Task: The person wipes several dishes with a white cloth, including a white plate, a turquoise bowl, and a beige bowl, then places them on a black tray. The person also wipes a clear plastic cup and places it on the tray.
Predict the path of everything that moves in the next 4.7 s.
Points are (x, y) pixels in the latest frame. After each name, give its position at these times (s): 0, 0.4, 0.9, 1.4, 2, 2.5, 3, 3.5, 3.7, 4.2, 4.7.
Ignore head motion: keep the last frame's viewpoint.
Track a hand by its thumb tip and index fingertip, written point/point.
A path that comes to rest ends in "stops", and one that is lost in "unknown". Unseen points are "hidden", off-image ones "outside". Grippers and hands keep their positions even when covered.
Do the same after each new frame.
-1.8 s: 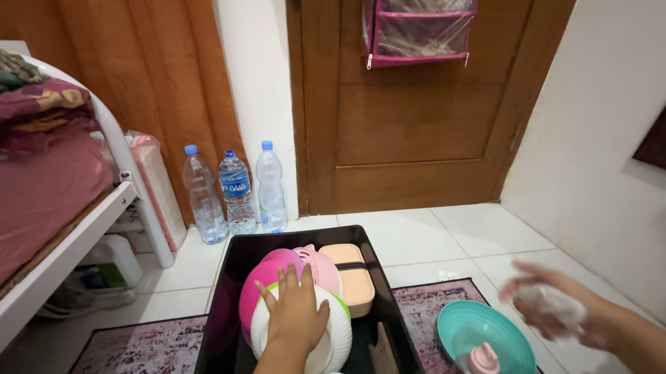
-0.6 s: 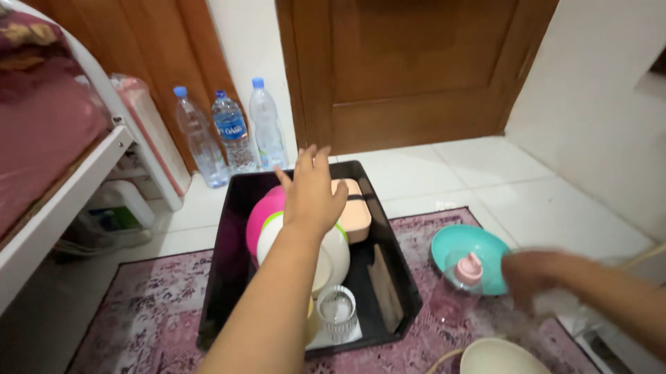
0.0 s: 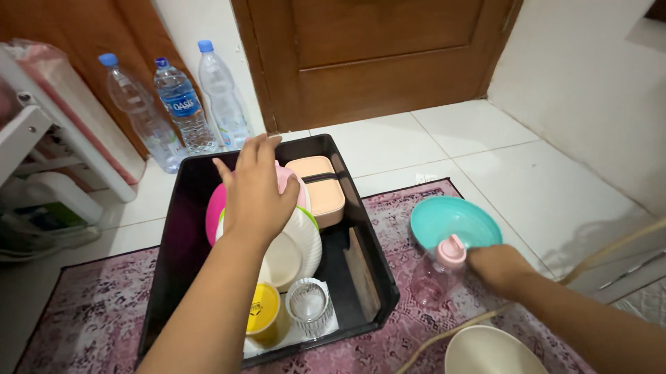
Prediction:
white cloth: (500, 227) (468, 184) (350, 186) (380, 257) (354, 193) (173, 136) (227, 113) (317, 68) (139, 131) (242, 115) (318, 42)
turquoise bowl: (455, 228) (428, 108) (251, 154) (171, 162) (179, 155) (230, 112) (292, 129) (286, 143) (281, 144) (308, 158) (262, 116)
clear plastic cup: (450, 228) (444, 104) (303, 93) (334, 251) (320, 275) stops
left hand: (292, 179)/(280, 139) (297, 134)/(277, 134) (214, 114)/(211, 149) (129, 132)/(129, 150) (137, 112)/(128, 146) (151, 33)/(193, 94) (191, 58)/(258, 97) (177, 37)/(268, 103) (179, 52)/(253, 104) (203, 51)/(281, 122) outside/(248, 64)
right hand: (477, 272)/(477, 266) (439, 151)/(445, 140) (303, 135)/(306, 138) (352, 218)/(347, 235) (346, 140)/(354, 144) (111, 107)/(179, 188) (98, 110)/(153, 124) (231, 143)/(241, 100) (101, 144)/(139, 178) (137, 114)/(185, 116) (239, 120)/(247, 83)

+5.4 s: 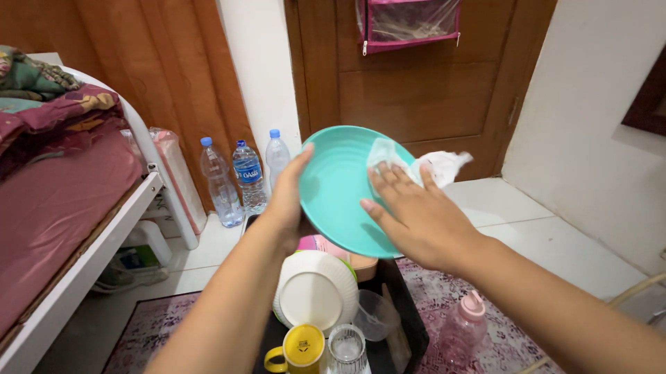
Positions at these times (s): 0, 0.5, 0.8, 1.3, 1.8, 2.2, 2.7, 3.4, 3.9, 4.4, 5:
white cloth: (414, 166) (395, 212) (410, 196) (360, 223) (377, 187) (368, 168) (327, 194) (447, 139) (360, 136) (386, 229) (411, 197)
turquoise bowl: (360, 191) (343, 192) (373, 199) (362, 190) (371, 195) (397, 199) (341, 191) (358, 199) (368, 218) (392, 150) (382, 193)
left hand: (311, 145)/(347, 162) (285, 157)/(313, 168) (327, 143)/(353, 168) (333, 143)/(327, 163) (334, 134)/(339, 157) (348, 157)/(365, 170) (289, 153)/(299, 173) (306, 144)/(317, 151) (380, 160)/(376, 159) (355, 121)/(357, 118) (361, 163)/(365, 160)
right hand: (363, 205)/(368, 168) (353, 257)/(384, 268) (377, 183)/(355, 206) (358, 229)/(351, 235) (369, 207)/(367, 191) (363, 185)/(326, 199) (344, 249)/(348, 256) (437, 136)/(431, 143) (373, 170)/(367, 132) (411, 173)/(383, 174) (420, 164)/(406, 170)

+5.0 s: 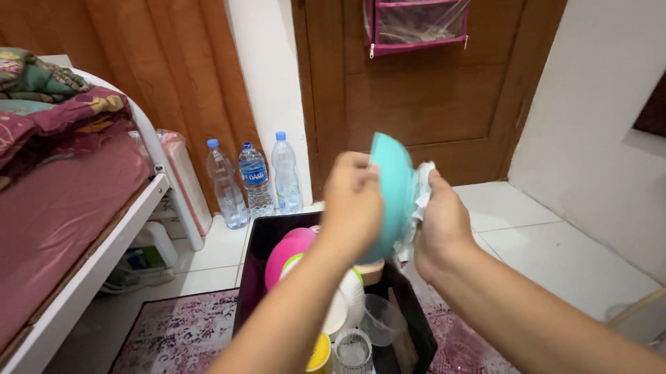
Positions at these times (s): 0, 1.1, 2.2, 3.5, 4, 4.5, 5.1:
white cloth: (419, 203) (445, 217) (424, 208) hidden hidden (395, 249) (421, 206)
turquoise bowl: (389, 197) (401, 234) (435, 296) (407, 222) (368, 180) (399, 178) (327, 195)
left hand: (369, 167)/(373, 164) (391, 170)/(406, 174) (412, 194)/(423, 219) (408, 179)/(399, 163) (390, 209)/(401, 177) (364, 183)/(357, 149) (291, 176)/(302, 201)
right hand: (430, 169)/(414, 174) (445, 168)/(414, 176) (421, 159)/(409, 163) (432, 177)/(396, 176) (413, 181)/(376, 214) (411, 226)/(407, 233) (411, 198)/(419, 193)

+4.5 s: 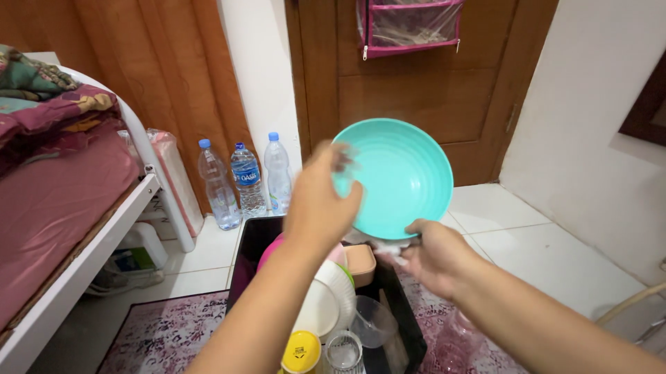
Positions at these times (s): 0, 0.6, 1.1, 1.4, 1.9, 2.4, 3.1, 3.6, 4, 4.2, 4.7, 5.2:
white cloth: (387, 249) (413, 207) (376, 181) (335, 228) (278, 196) (310, 193) (400, 244) (412, 290) (424, 331) (428, 347) (424, 252) (437, 249)
turquoise bowl: (391, 179) (320, 196) (395, 236) (323, 211) (317, 197) (339, 224) (294, 209) (262, 238) (238, 238) (232, 239) (247, 212) (275, 237)
beige bowl: hidden hidden hidden hidden hidden hidden hidden hidden hidden hidden (372, 253) (382, 240)
left hand: (356, 184)/(350, 150) (284, 176)/(295, 202) (365, 189)/(363, 215) (277, 161)/(303, 185) (266, 154)/(297, 173) (299, 162)/(313, 207) (256, 164)/(271, 204) (234, 206)/(228, 229) (226, 210)/(200, 223) (234, 213)/(205, 216) (276, 230)/(238, 203) (295, 260)/(275, 231)
right hand: (403, 226)/(399, 233) (403, 199)/(411, 194) (331, 211)/(338, 215) (349, 237)/(389, 272) (291, 231)/(279, 225) (327, 231)/(307, 228) (405, 218)/(395, 218) unknown

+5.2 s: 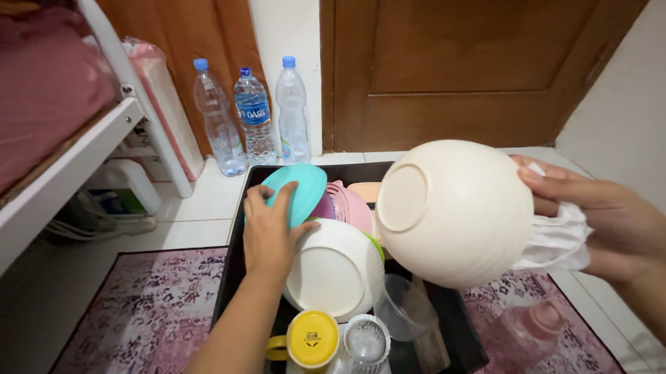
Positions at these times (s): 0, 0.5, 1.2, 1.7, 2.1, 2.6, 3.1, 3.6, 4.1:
white cloth: (554, 239) (556, 243) (536, 201) (433, 86) (417, 90) (389, 98) (430, 159) (404, 173) (376, 187)
turquoise bowl: (293, 194) (284, 206) (282, 254) stops
beige bowl: (455, 214) (458, 216) (450, 152) (368, 101) (387, 23) (408, 85) (413, 144) (386, 133) (380, 143)
left hand: (316, 224)/(293, 185) (305, 229)/(291, 201) (357, 44)/(364, 142) outside/(341, 71) outside outside/(347, 51) (385, 43)/(354, 106) (323, 51)/(345, 97) (309, 76)/(348, 113)
right hand: (522, 184)/(489, 173) (524, 185)/(488, 179) (475, 164)/(486, 183) outside/(428, 31) outside/(246, 112) (409, 66)/(407, 133) (407, 171)/(409, 187) (400, 157)/(419, 227) (382, 232)/(457, 243)

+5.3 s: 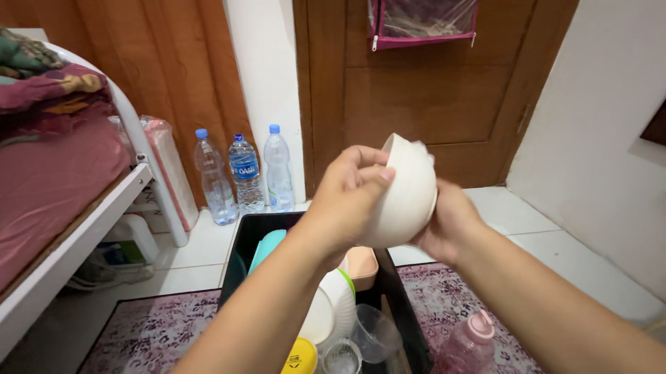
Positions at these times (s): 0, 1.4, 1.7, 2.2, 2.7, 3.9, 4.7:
white cloth: (423, 154) (414, 251) (394, 255) (387, 261) (408, 212) (286, 231) (208, 200)
beige bowl: (401, 192) (384, 221) (382, 219) (356, 235) stops
clear plastic cup: (375, 332) (367, 306) (287, 247) (266, 237) (287, 232) (285, 226) (205, 200)
left hand: (387, 175)/(389, 164) (348, 305)/(354, 305) (273, 234)/(278, 235) (277, 243)/(253, 220) (281, 260)/(296, 228) (280, 206)/(283, 203) (214, 180)/(241, 183)
right hand: (427, 174)/(402, 177) (417, 218)/(402, 238) (402, 232)/(406, 242) (381, 244)/(392, 256) (401, 216)/(402, 216) (270, 197)/(270, 226) (200, 197)/(201, 229)

